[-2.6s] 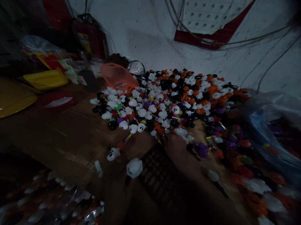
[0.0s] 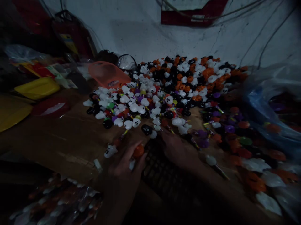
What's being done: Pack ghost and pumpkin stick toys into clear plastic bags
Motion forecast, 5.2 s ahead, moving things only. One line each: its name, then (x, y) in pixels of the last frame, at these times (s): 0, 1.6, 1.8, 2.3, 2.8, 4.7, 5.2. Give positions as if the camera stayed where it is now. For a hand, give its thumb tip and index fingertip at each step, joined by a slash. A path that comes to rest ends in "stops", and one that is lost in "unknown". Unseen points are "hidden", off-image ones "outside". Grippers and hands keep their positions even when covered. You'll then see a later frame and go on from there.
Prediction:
white round-headed stick toy: (132, 164) (134, 163) (133, 163) (133, 162) (133, 162) (132, 177) (132, 177)
orange pumpkin stick toy: (138, 151) (141, 150) (140, 150) (141, 149) (139, 150) (141, 159) (141, 159)
black pumpkin stick toy: (147, 129) (166, 138) (168, 135) (157, 135) (148, 139) (147, 145) (147, 145)
left hand: (144, 153)/(142, 141) (145, 151)/(141, 139) (144, 151)/(140, 139) (144, 152)/(140, 139) (144, 153)/(138, 136) (115, 142)/(108, 126) (144, 162)/(138, 138)
right hand: (164, 140)/(156, 136) (168, 146)/(166, 140) (170, 144)/(167, 139) (152, 145)/(149, 144) (150, 149)/(146, 148) (148, 113)/(149, 111) (169, 116)/(172, 120)

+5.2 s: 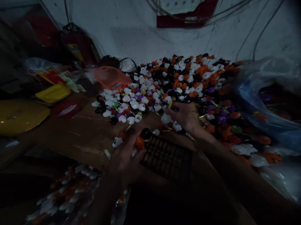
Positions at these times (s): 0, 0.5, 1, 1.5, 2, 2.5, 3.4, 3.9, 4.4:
white ghost stick toy: hidden (162, 132) (161, 126) (156, 120) (154, 119) (154, 122) (151, 125) stops
right hand: (164, 109)/(167, 113) (173, 139)/(171, 136) (172, 137)/(170, 136) (157, 129)/(154, 126) (152, 130)/(148, 127) (152, 130)/(151, 127) (155, 134)/(148, 129) unknown

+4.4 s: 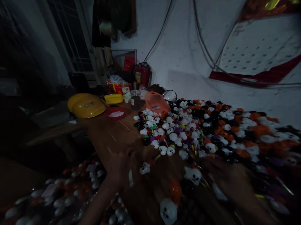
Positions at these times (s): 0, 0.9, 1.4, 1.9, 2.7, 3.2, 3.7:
ghost stick toy with red collar: hidden (136, 133) (135, 130) (132, 130) (136, 120) (145, 202) outside
ghost stick toy with green collar: hidden hidden (149, 127) (153, 123) (220, 168) (215, 214) outside
left hand: (133, 152)/(135, 152) (140, 133)/(141, 128) (135, 125)/(136, 126) (132, 125)/(134, 124) (135, 124)/(140, 129) unknown
right hand: (205, 163)/(198, 162) (166, 136)/(168, 140) (156, 129)/(156, 131) (155, 130)/(158, 132) (237, 202)/(229, 196) outside outside

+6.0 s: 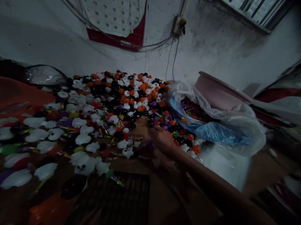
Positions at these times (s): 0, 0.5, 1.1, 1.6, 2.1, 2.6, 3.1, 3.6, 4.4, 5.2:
ghost stick toy with red collar: hidden hidden (131, 188) (102, 186) (109, 175) (110, 180) (114, 178) (116, 177) (106, 185) (127, 191)
orange pumpkin toy head: hidden hidden (151, 170) (132, 180) (135, 176) (136, 179) (140, 178) (139, 176) (133, 180) (142, 187)
toy stick with red collar: hidden hidden hidden hidden hidden hidden hidden hidden (152, 168) (150, 185)
right hand: (152, 134)/(150, 135) (170, 142)/(167, 138) (152, 179)/(147, 166) (172, 152)/(167, 151) (173, 132)/(171, 134) (190, 145)/(187, 148) (199, 148)/(197, 150) (181, 143)/(177, 144) (165, 164)/(157, 163) (161, 189)/(153, 188)

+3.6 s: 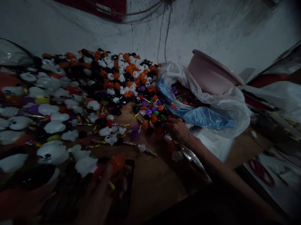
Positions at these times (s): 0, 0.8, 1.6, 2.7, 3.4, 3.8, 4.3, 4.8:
ghost stick toy with red collar: (87, 166) (75, 175) (103, 178) (101, 172) (85, 179) (111, 188) (89, 191) (78, 189)
orange pumpkin toy head: (117, 163) (109, 168) (121, 173) (121, 175) (115, 189) (114, 190) (113, 192) (111, 193)
toy stick with red collar: hidden (130, 155) (130, 170) (133, 173) (134, 171) (130, 176) (130, 179) (129, 181)
left hand: (115, 165)/(122, 164) (105, 169)/(116, 162) (119, 181)/(123, 167) (120, 179)/(126, 169) (115, 182)/(118, 178) (129, 182)/(125, 176) (124, 186)/(126, 178) (107, 179)/(118, 183)
right hand: (167, 128)/(164, 130) (144, 150)/(136, 149) (140, 174)/(133, 173) (136, 175)/(136, 179) (138, 175)/(135, 170) (137, 181)/(134, 177) (140, 183)/(136, 178) (138, 184)/(133, 180)

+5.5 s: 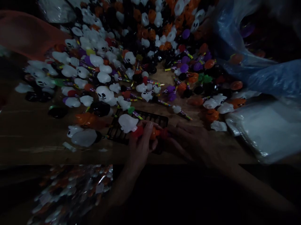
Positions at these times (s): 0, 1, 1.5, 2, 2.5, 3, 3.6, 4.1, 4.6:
ghost stick toy with red collar: (129, 124) (142, 127) (125, 130) (94, 193) (142, 173) (142, 175) (137, 179) (136, 182) (68, 165)
orange pumpkin toy head: (156, 133) (150, 137) (147, 139) (134, 140) (130, 135) (140, 125) (123, 133) (125, 132) (127, 128)
toy stick with red collar: (164, 134) (161, 135) (154, 140) (139, 145) (139, 134) (147, 129) (123, 142) (124, 140) (126, 137)
left hand: (152, 123)/(157, 129) (159, 126)/(160, 130) (141, 128)/(148, 130) (102, 162)/(110, 151) (134, 157)/(132, 143) (135, 158)/(136, 144) (128, 162)/(131, 151) (130, 166)/(131, 154) (84, 149)/(67, 128)
right hand: (171, 140)/(167, 135) (166, 139)/(165, 145) (158, 146)/(155, 142) (140, 147)/(137, 144) (139, 137)/(140, 132) (145, 133)/(144, 134) (119, 144)/(124, 145) (120, 144)/(124, 145) (124, 142)/(126, 142)

